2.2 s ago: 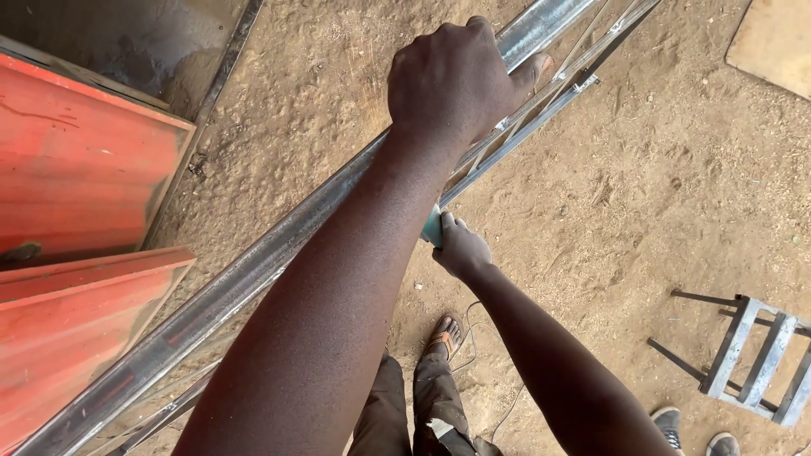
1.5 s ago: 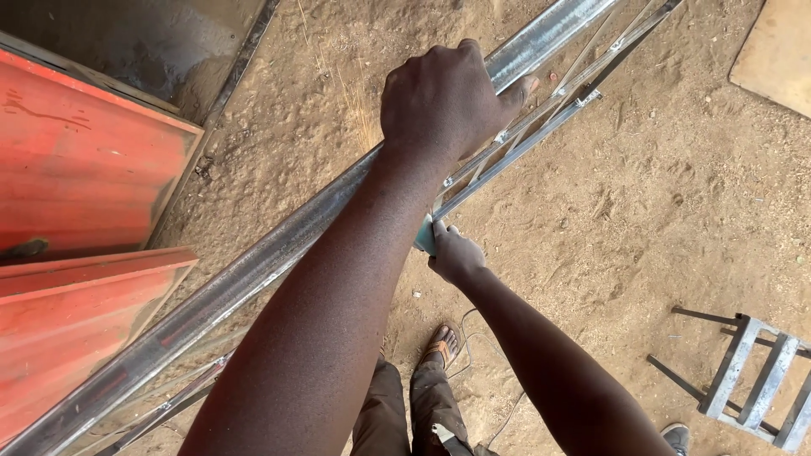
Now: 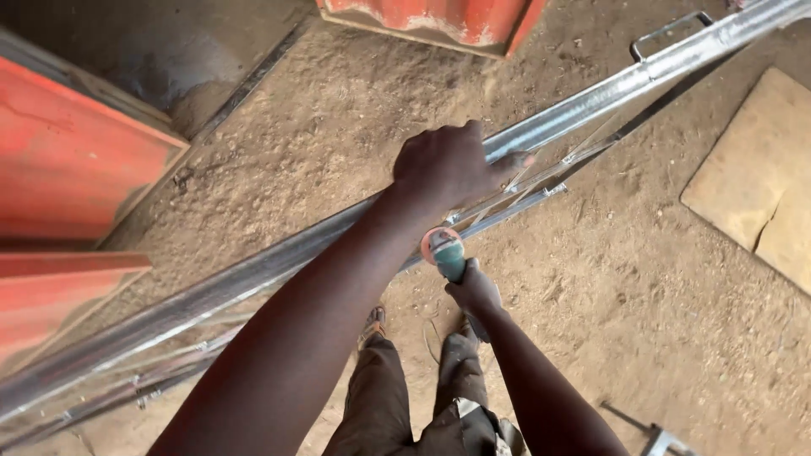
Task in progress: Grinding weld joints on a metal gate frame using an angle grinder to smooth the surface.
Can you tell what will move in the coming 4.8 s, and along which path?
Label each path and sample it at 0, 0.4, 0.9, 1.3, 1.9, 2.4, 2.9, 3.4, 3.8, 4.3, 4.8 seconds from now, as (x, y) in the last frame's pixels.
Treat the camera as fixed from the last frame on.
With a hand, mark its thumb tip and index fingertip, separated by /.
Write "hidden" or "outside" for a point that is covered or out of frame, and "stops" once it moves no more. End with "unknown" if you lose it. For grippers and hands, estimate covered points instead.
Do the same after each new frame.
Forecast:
teal angle grinder: (451, 262) (490, 249) (493, 242) (493, 241) (476, 249) (435, 281) (503, 239) (508, 238) (549, 219) (542, 219) (513, 232)
metal gate frame: (361, 234) (411, 235) (397, 230) (390, 233) (387, 225) (384, 221) (478, 193) (477, 176) (492, 158) (492, 153) (494, 161)
left hand: (517, 149)/(474, 141) (568, 152)/(511, 161) (551, 130)/(504, 126) (560, 119)/(501, 113) (562, 92)/(502, 99) (557, 98)/(505, 87) (542, 119)/(486, 110) (699, 92)/(609, 67) (699, 72)/(603, 71) (687, 74)/(630, 20) (683, 85)/(630, 29)
right hand: (448, 289)/(464, 272) (487, 276)/(502, 259) (491, 265)/(506, 249) (493, 264)/(506, 247) (477, 272)/(491, 256) (430, 292)/(438, 280) (503, 259)/(513, 249) (514, 259)/(520, 245) (546, 238)/(557, 228) (543, 241)/(552, 225) (521, 255)/(525, 238)

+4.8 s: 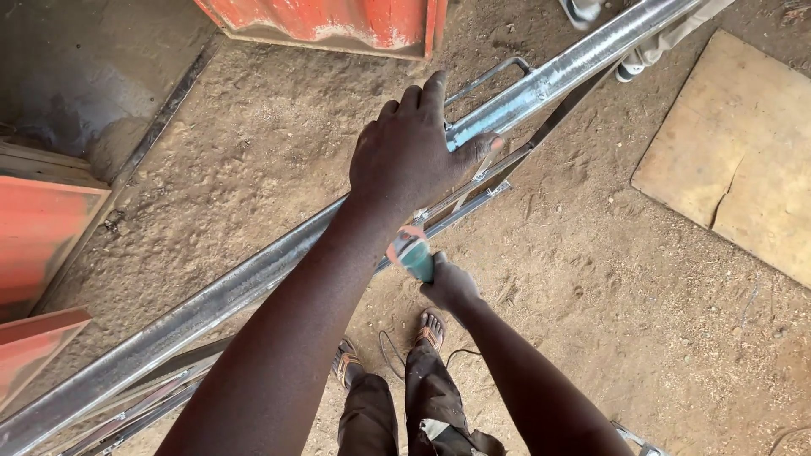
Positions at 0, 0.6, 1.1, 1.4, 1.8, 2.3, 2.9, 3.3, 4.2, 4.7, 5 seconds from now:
teal angle grinder: (418, 262) (473, 243) (482, 246) (492, 236) (504, 222) (539, 194) (539, 198) (519, 220) (515, 221) (512, 222) (500, 230)
metal gate frame: (302, 241) (360, 228) (389, 205) (408, 217) (389, 187) (403, 198) (406, 191) (403, 188) (402, 194) stops
left hand: (494, 136)/(440, 70) (581, 149)/(555, 54) (668, 82)/(617, 29) (672, 98)/(634, 70) (642, 70)/(604, 36) (653, 87)/(618, 57) stops
right hand: (426, 287)/(433, 266) (473, 267)/(486, 250) (480, 264)/(491, 248) (499, 256)/(482, 239) (499, 244)/(511, 231) (524, 206)/(550, 192) (529, 215)/(546, 210) (516, 243)/(529, 230) (515, 245)/(526, 231) (508, 243)/(522, 234) (496, 252)/(511, 239)

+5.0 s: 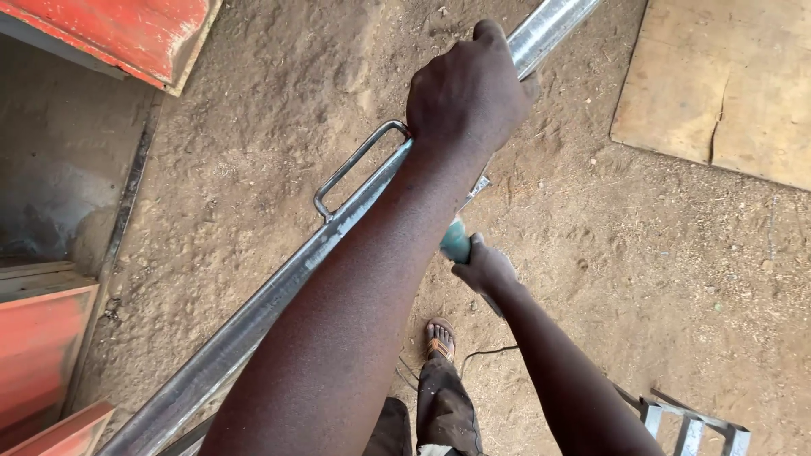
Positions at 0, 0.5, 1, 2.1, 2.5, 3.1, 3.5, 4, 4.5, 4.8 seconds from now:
teal angle grinder: (456, 243) (468, 234) (456, 237) (430, 271) (505, 244) (549, 203) (589, 161) (590, 102) (612, 96) (601, 113)
metal gate frame: (298, 272) (301, 269) (287, 270) (292, 265) (423, 246) (423, 248) (436, 226) (410, 186) (419, 182) (431, 181)
left hand: (541, 75)/(491, 53) (538, 78)/(489, 47) (532, 70)/(485, 52) (548, 71)/(488, 49) (534, 53)/(487, 67) (499, 44)/(473, 52) (506, 43)/(479, 72) (472, 21)/(456, 59) (466, 9)/(449, 52) (465, 17)/(441, 56)
right hand: (456, 269)/(471, 249) (462, 256)/(480, 243) (459, 264)/(471, 243) (435, 295)/(445, 276) (488, 246)/(495, 247) (531, 210)/(536, 204) (578, 165)/(567, 155) (548, 116)/(555, 108) (569, 108)/(571, 108) (582, 125)/(576, 126)

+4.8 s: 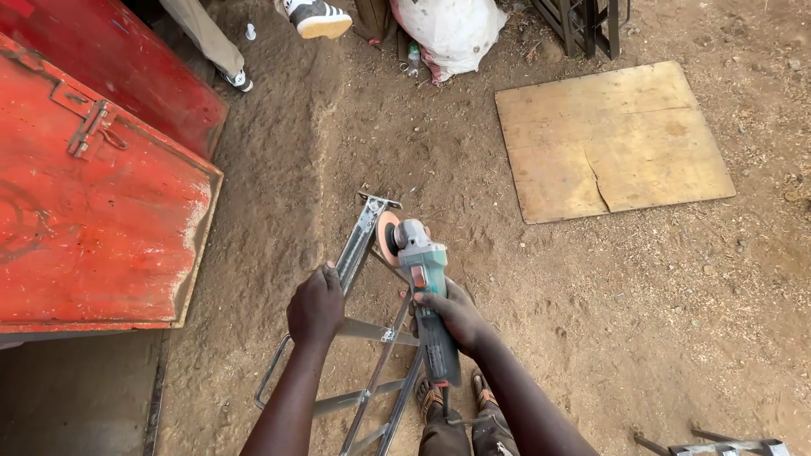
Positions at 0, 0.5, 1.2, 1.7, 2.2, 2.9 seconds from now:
teal angle grinder: (427, 285) (430, 284) (435, 283) (441, 292) (450, 291) (411, 315)
metal gate frame: (348, 361) (351, 362) (361, 361) (363, 361) (360, 359) (364, 350)
left hand: (330, 267)/(332, 280) (335, 268)/(340, 281) (340, 268)/(342, 277) (341, 272)/(341, 280) (341, 270)/(340, 277) (353, 271)/(343, 292)
right hand: (415, 300)/(421, 294) (404, 298)/(413, 294) (420, 301)/(430, 286) (429, 300)/(430, 301) (433, 308)/(441, 298) (396, 321)/(401, 319)

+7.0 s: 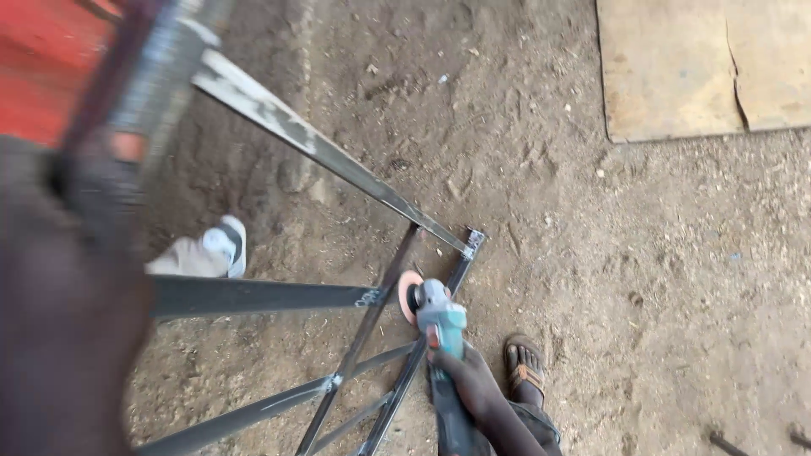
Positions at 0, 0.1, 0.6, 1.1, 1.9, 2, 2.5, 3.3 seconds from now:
teal angle grinder: (445, 339) (459, 357) (522, 395) (560, 360) outside outside outside outside
metal gate frame: hidden (282, 309) (297, 451) (302, 410) outside outside outside outside
right hand: (430, 357)/(431, 351) (445, 378)/(445, 367) outside/(498, 433) (528, 428)/(512, 391) outside outside outside outside

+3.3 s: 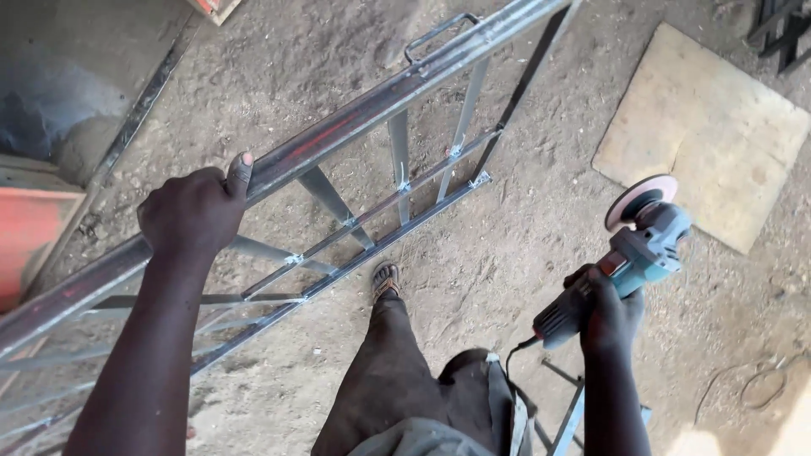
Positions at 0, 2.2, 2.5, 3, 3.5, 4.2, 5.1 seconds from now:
teal angle grinder: (621, 270) (525, 272) (528, 226) (474, 186) (504, 173) (283, 290) (183, 352)
metal gate frame: (304, 241) (332, 259) (356, 235) (361, 236) (328, 272) (187, 334) (96, 406)
left hand: (244, 152)/(224, 200) (247, 177)/(228, 192) (263, 196)/(240, 233) (248, 188)/(239, 220) (251, 206)/(249, 236) outside outside
right hand: (593, 273)/(602, 271) (506, 277)/(515, 275) (500, 234)/(510, 228) (441, 210)/(466, 176) (467, 193)/(503, 164) (251, 309)/(263, 283) (173, 379)/(193, 344)

